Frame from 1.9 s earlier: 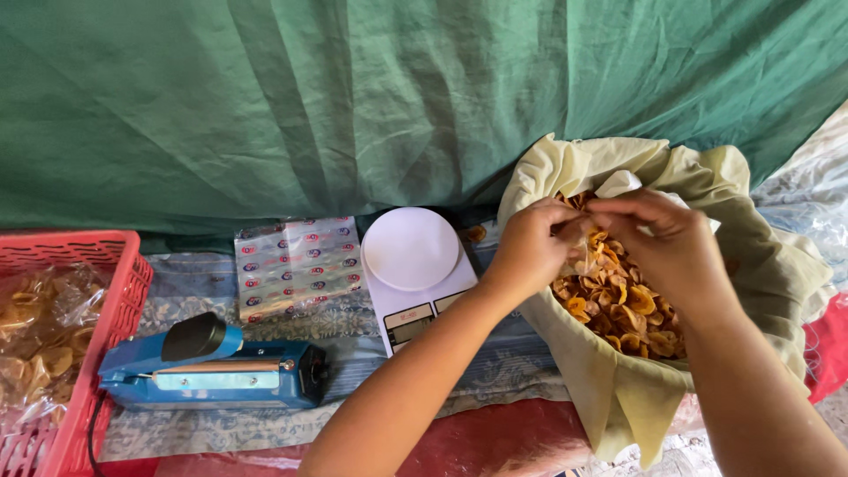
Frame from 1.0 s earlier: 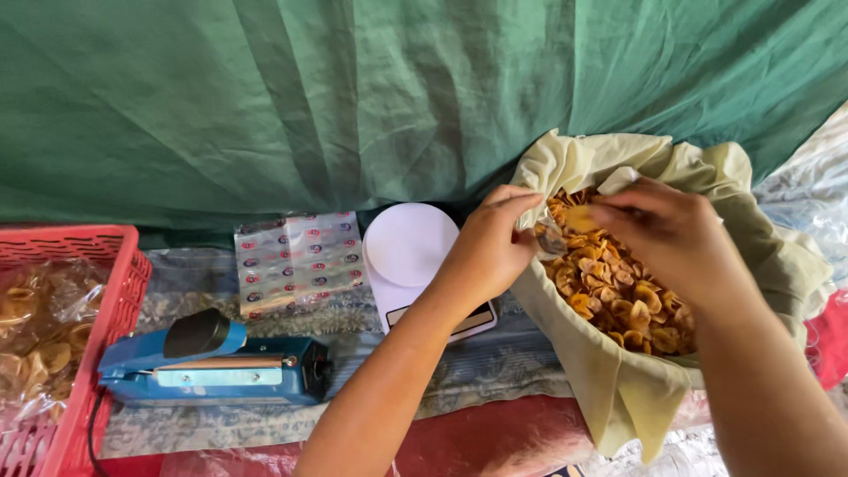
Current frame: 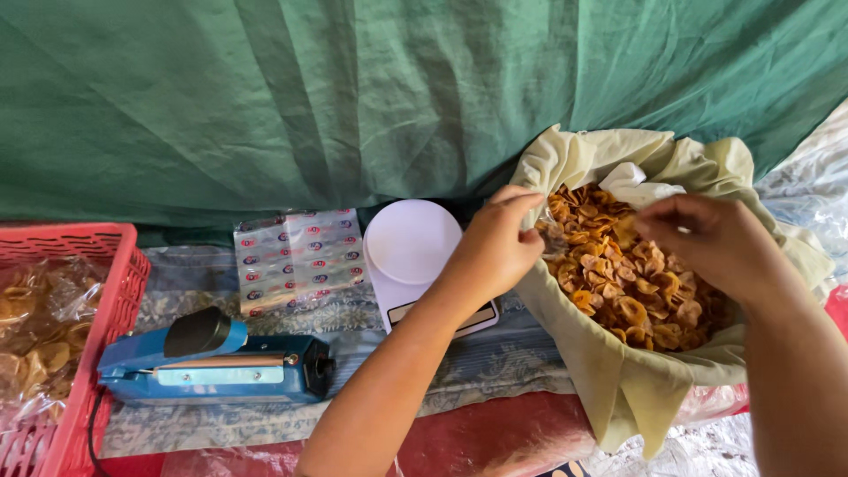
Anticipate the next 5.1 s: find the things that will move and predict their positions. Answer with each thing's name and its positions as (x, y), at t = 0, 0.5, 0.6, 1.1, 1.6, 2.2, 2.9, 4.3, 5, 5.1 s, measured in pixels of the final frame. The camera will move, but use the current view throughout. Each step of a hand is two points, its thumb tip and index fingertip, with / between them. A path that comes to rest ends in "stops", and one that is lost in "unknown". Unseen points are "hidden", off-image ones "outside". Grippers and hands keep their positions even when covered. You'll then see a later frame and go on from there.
small clear plastic bag: (547, 235) (492, 203) (492, 186) (555, 216) (541, 203) (504, 204) (508, 206) (518, 217) (505, 211) (507, 210)
left hand: (531, 233)/(542, 197) (553, 220)/(554, 200) (548, 228)/(551, 206) (549, 220)/(558, 193) (550, 206)/(550, 171) (506, 210)/(514, 177) (509, 218)/(516, 186) (510, 223)/(517, 190) (500, 222)/(509, 183) (504, 221)/(512, 184)
right hand: (644, 229)/(642, 223) (603, 190)/(585, 182) (612, 189)/(586, 179) (606, 188)/(586, 177) (596, 194)/(584, 170) (554, 212)/(541, 188) (655, 239)/(651, 228) (616, 210)/(611, 193) (608, 325)/(592, 266) (606, 288)/(593, 251)

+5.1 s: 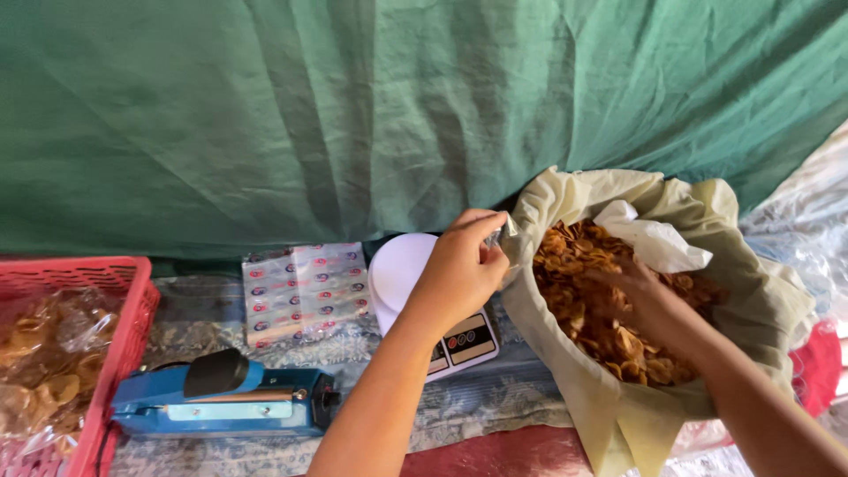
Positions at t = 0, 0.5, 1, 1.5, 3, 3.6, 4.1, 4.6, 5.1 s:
small clear plastic bag: (501, 241) (502, 243) (507, 245) (493, 251) (497, 250) (491, 241) (485, 237) (488, 242) (477, 241)
golden banana chip: hidden hidden (591, 268) (509, 237) hidden hidden hidden hidden hidden
left hand: (498, 252)/(504, 216) (499, 252)/(504, 214) (505, 255)/(513, 223) (489, 254)/(494, 213) (488, 249)/(497, 216) (478, 239)/(482, 205) (472, 234)/(478, 201) (475, 238)/(479, 204) (462, 234)/(472, 204)
right hand: (596, 310)/(582, 274) (588, 316)/(577, 294) (592, 266)/(588, 256) (512, 233)/(500, 213) (526, 230)/(522, 211) (551, 286)/(556, 258) (515, 312)/(527, 281) (593, 258)/(608, 240) (491, 222)/(483, 202)

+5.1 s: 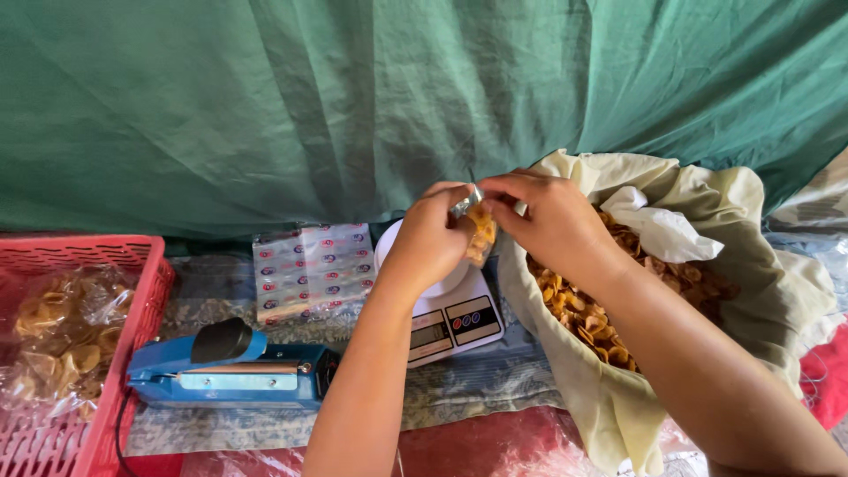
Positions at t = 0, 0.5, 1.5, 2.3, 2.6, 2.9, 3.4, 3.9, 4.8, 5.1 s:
small clear plastic bag: (477, 225) (465, 221) (497, 234) (495, 234) (510, 238) (501, 233) (499, 232) (500, 231) (480, 231) (473, 226)
golden banana chip: hidden hidden hidden hidden hidden hidden hidden (615, 260) (501, 201) (484, 181)
left hand: (462, 219)/(473, 188) (452, 213)/(457, 183) (490, 229)/(495, 199) (490, 229)/(494, 196) (505, 237)/(508, 206) (494, 233)/(498, 197) (489, 226)/(496, 196) (492, 228)/(498, 197) (473, 219)/(478, 187) (463, 214)/(470, 186)
right hand: (490, 206)/(482, 185) (638, 270)/(648, 263) (543, 215)/(538, 205) (647, 248)/(648, 243) (593, 204)/(591, 193) (531, 210)/(521, 183) (622, 281)/(625, 275) (617, 254)/(615, 247) (502, 193)/(488, 175) (490, 172)/(476, 154)

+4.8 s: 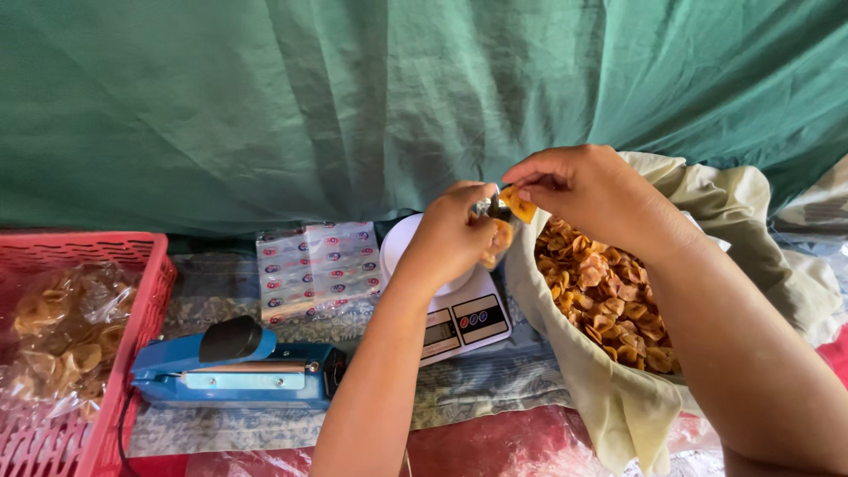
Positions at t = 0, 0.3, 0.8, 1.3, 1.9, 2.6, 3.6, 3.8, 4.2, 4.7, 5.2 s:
golden banana chip: (518, 203) (503, 182) hidden hidden hidden hidden hidden hidden hidden hidden hidden
golden banana chip: hidden hidden hidden hidden hidden hidden (609, 223) (532, 196) hidden hidden hidden
left hand: (487, 219)/(493, 188) (478, 215)/(485, 187) (456, 205)/(463, 192) (471, 215)/(485, 196) (478, 218)/(488, 195) (482, 220)/(491, 199) (489, 228)/(498, 200) (493, 233)/(504, 204) (484, 224)/(494, 191) (491, 227)/(501, 195) (495, 230)/(504, 197)
right hand: (520, 195)/(506, 176) (510, 173)/(496, 154) (519, 219)/(511, 215) (571, 222)/(556, 200) (655, 264)/(651, 254) (620, 271)/(617, 256) (616, 230)/(617, 215) (551, 207)/(539, 183) (646, 240)/(660, 248) (665, 266)/(663, 258) (535, 212)/(528, 192)

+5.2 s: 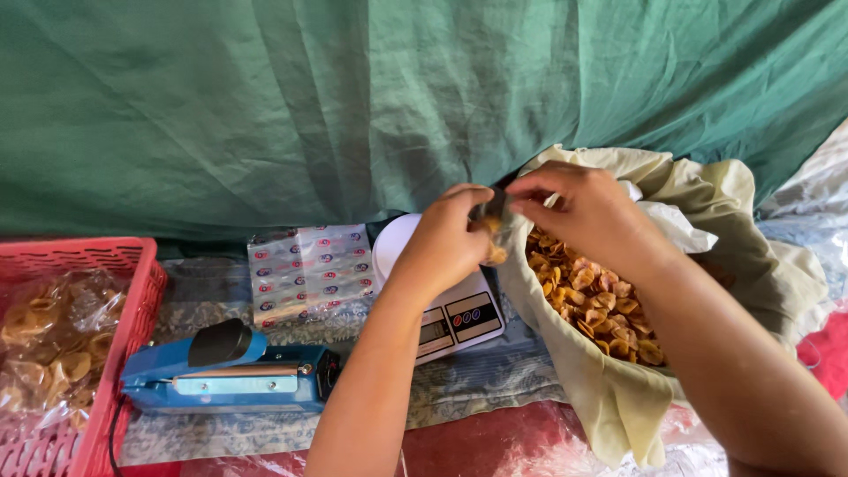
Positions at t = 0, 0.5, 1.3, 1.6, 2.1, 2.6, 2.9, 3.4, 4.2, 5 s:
small clear plastic bag: (492, 232) (496, 232) (503, 239) (491, 233) (495, 236) (491, 240) (474, 239) (461, 225) (429, 239) (421, 250)
golden banana chip: hidden hidden hidden hidden (661, 270) (507, 203) (479, 202) hidden hidden hidden
left hand: (484, 227)/(493, 195) (486, 224)/(495, 193) (492, 230)/(502, 196) (481, 225)/(491, 192) (485, 226)/(495, 194) (480, 222)/(493, 191) (463, 218)/(476, 188) (440, 210)/(452, 178) (407, 246)/(415, 236) (416, 288)/(424, 281)
right hand: (523, 209)/(515, 189) (646, 281)/(649, 269) (546, 207)/(532, 191) (669, 259)/(661, 252) (672, 266)/(664, 257) (526, 200)/(513, 184) (497, 201)/(482, 188) (498, 212)/(463, 193) (475, 240)/(450, 231) (626, 314)/(634, 281)

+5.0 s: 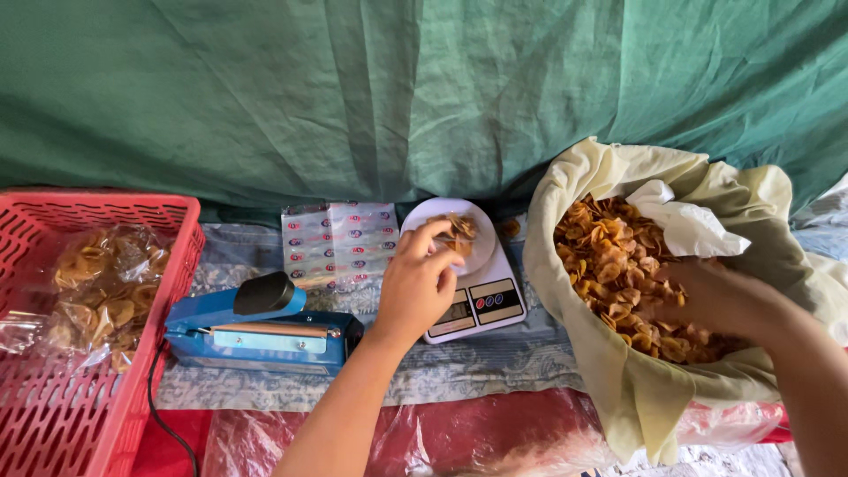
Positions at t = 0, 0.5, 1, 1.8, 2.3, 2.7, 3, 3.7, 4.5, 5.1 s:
small clear plastic bag: (457, 235) (467, 237) (492, 206) (486, 214) (477, 217) (479, 211) (478, 212) (467, 229) (462, 231) (475, 220)
left hand: (449, 271)/(457, 265) (462, 247)/(460, 242) (490, 191)/(469, 192) (478, 205)/(467, 204) (464, 198)/(464, 191) (475, 212)/(469, 188) (467, 202)/(470, 180) (453, 244)/(463, 244) (460, 283)/(473, 274) (464, 213)/(469, 206)
right hand: (657, 318)/(667, 287) (669, 288)/(662, 274) (639, 247)/(642, 238) (635, 239)/(636, 233) (507, 202)/(514, 194) (495, 205)/(504, 198) (497, 208)/(497, 191) (497, 250)/(485, 244) (641, 242)/(624, 224) (644, 255)/(632, 246)

